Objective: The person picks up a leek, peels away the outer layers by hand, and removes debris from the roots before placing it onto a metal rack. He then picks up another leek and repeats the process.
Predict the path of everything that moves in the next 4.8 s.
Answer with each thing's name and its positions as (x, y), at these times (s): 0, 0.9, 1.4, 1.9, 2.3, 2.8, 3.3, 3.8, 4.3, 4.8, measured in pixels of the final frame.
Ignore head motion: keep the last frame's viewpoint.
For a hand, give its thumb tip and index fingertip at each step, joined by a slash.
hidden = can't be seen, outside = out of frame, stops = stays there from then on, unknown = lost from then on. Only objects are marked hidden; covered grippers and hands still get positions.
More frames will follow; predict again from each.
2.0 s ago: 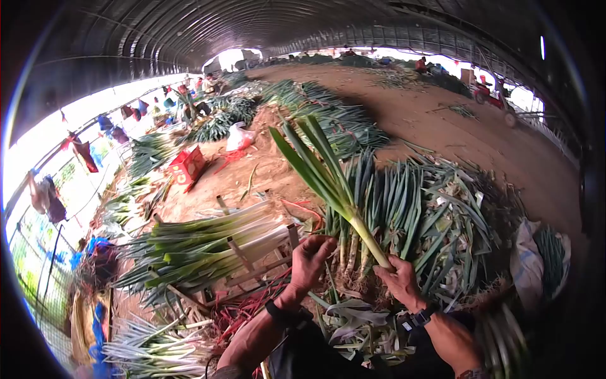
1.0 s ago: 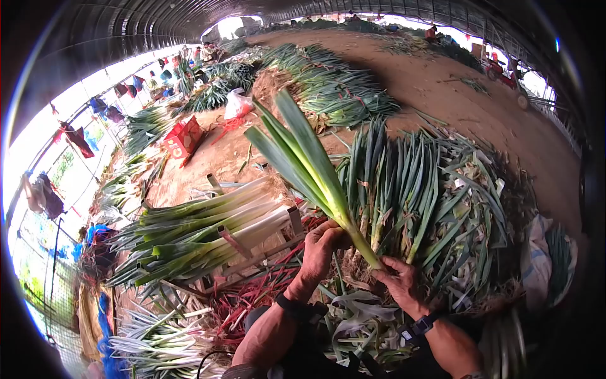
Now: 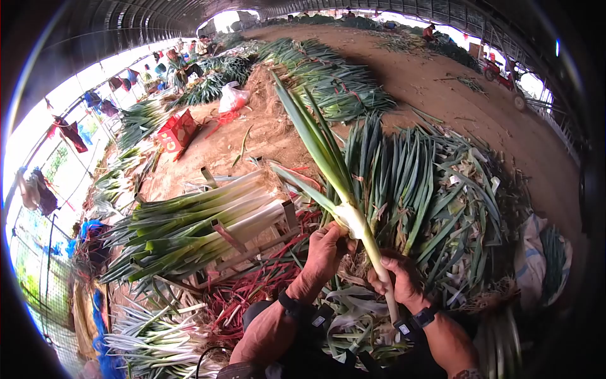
leek with short trimmed leaves: (348, 204) (325, 208) (318, 202) (328, 212) (338, 221) (299, 224) (240, 215) (236, 232) (212, 228) (197, 236)
left hand: (342, 226)/(350, 227) (347, 237)/(350, 246) (345, 244)/(349, 243) (343, 227)/(341, 229) (353, 233)/(347, 234) (292, 217)/(310, 210) (218, 205)/(250, 201) (216, 216)/(245, 217) (187, 221)/(215, 214) (182, 224)/(201, 217)
right hand: (385, 259)/(370, 252) (372, 265)/(373, 274) (378, 263)/(369, 276) (363, 269)/(365, 260) (364, 269)/(366, 261) (382, 253)/(371, 250) (374, 330)/(377, 329) (321, 296)/(318, 280) (376, 313)/(379, 312) (350, 298)/(353, 301)

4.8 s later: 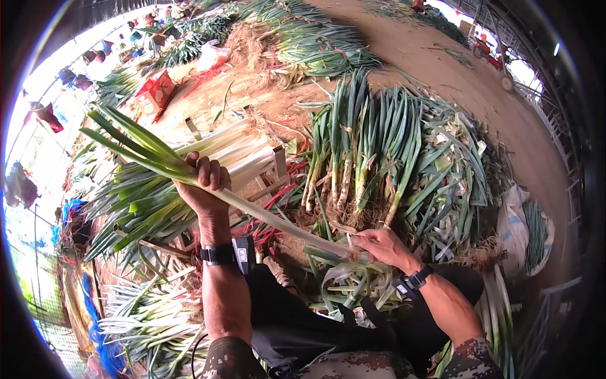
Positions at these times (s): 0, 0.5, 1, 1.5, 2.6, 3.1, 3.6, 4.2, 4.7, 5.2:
leek with short trimmed leaves: (191, 177) (191, 179) (193, 175) (193, 176) (193, 180) (187, 178) (191, 178) (195, 177) (230, 165) (238, 163)
left hand: (174, 166)/(196, 154) (168, 168)/(190, 157) (162, 174)/(192, 148) (166, 170)/(193, 146) (165, 174)/(189, 159) (162, 173)/(189, 165) (162, 178)/(189, 160) (169, 176)/(197, 161) (203, 161)/(237, 152) (209, 156)/(247, 152)
right hand: (355, 240)/(356, 245) (364, 242)/(363, 235) (352, 251)/(350, 246) (353, 243)/(352, 246) (351, 258)/(351, 254) (373, 251)/(376, 255) (362, 257)/(366, 252) (366, 257)/(366, 252) (321, 223)/(319, 214) (330, 220)/(330, 220)

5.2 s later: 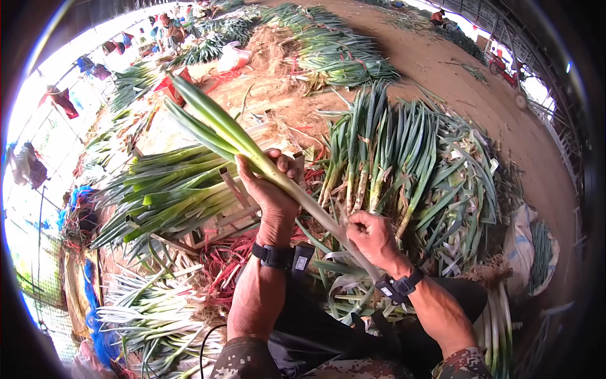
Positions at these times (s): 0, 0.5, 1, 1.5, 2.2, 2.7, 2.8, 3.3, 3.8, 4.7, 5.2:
leek with short trimmed leaves: (264, 166) (223, 173) (234, 169) (239, 166) (263, 157) (238, 163) (240, 162) (244, 162) (241, 165) (229, 167) (227, 161)
left hand: (236, 156)/(275, 155) (198, 168)/(232, 157) (209, 165)/(240, 152) (211, 162)/(243, 152) (249, 144)/(263, 147) (222, 150)/(236, 151) (224, 150)/(239, 151) (228, 152)/(243, 154) (224, 155)/(240, 158) (212, 160)/(229, 157) (208, 155)/(228, 146)
right hand: (349, 228)/(348, 227) (397, 255)/(394, 260) (368, 256)/(374, 244) (356, 252)/(361, 245) (357, 258)/(362, 256) (391, 284)/(394, 279) (389, 276)/(391, 268) (379, 258)/(382, 251) (376, 258)/(377, 255) (385, 255)/(380, 249) (389, 252)/(389, 243)

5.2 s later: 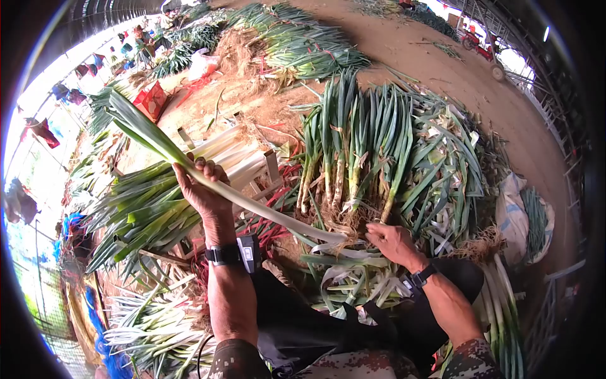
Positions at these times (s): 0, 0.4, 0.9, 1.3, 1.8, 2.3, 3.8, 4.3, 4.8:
leek with short trimmed leaves: (191, 170) (194, 168) (222, 158) (262, 153) (259, 169) (274, 169) (297, 165) (228, 162) (149, 183)
left hand: (173, 167)/(190, 155) (177, 164)/(194, 154) (198, 155)/(219, 147) (255, 150)/(290, 136) (202, 156)/(235, 139) (282, 157)/(303, 158) (258, 159)/(276, 171) (201, 159)/(216, 160) (106, 192)/(117, 186)
right hand: (368, 238)/(368, 229) (351, 243)/(350, 241) (341, 247)/(344, 212) (324, 239)/(328, 232) (352, 239)/(360, 232) (350, 241)/(357, 234) (354, 264)/(353, 269) (385, 257)/(385, 252) (368, 263)/(366, 259)

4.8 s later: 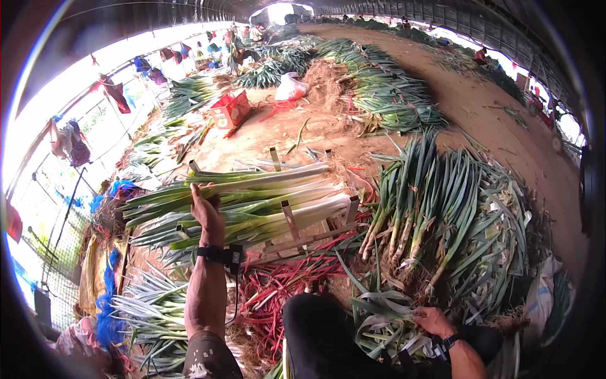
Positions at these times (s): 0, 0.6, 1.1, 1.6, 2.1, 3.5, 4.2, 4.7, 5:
leek with short trimmed leaves: (223, 187) (251, 195) (253, 190) stops
leek with long leaves and muddy roots: (452, 251) (452, 251) (452, 251) (452, 251) (452, 251) (463, 243) (454, 222) (425, 223) (421, 229)
left hand: (191, 185)/(202, 184) (245, 183)/(252, 190) (399, 270)/(401, 248) (420, 308)/(420, 291) (408, 293)/(426, 304) (410, 205)/(416, 211) (445, 219)/(441, 216) (420, 226)/(418, 222) (417, 233)/(412, 231)
right hand: (414, 318)/(413, 315) (413, 319)/(411, 316) (458, 264)/(430, 249) (461, 296)/(431, 285) (425, 294)/(417, 298) (451, 259)/(448, 263) (440, 268)/(431, 266) (434, 274)/(420, 279) (432, 275)/(422, 282)

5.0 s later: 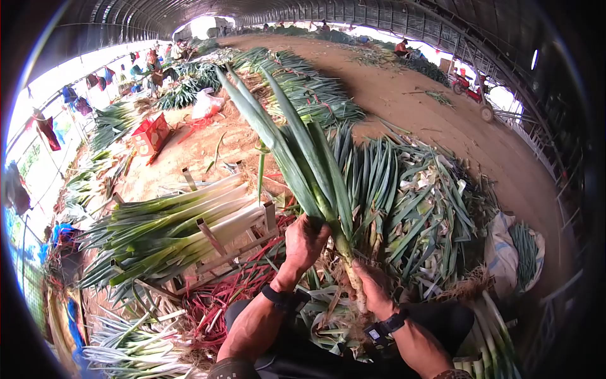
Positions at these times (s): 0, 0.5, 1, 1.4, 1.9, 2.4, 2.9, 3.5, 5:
leek with long leaves and muddy roots: (332, 221) (363, 203) (327, 221) (312, 223) (278, 209) (284, 215) (301, 225) (278, 224) (313, 228)
left hand: (327, 226)/(322, 224) (317, 236)/(318, 237) (311, 204)/(319, 205) (311, 214)/(315, 213) (276, 198)/(280, 197) (287, 205)/(286, 204) (308, 222)/(311, 223) (282, 214)/(285, 212) (319, 226)/(320, 226)
right hand: (356, 263)/(348, 272) (376, 233)/(367, 242) (356, 271)/(342, 283) (341, 246)/(342, 253) (364, 298)/(367, 292) (338, 268)/(340, 262) (367, 322)/(368, 321) (366, 299)/(370, 297) (335, 247)/(338, 240)

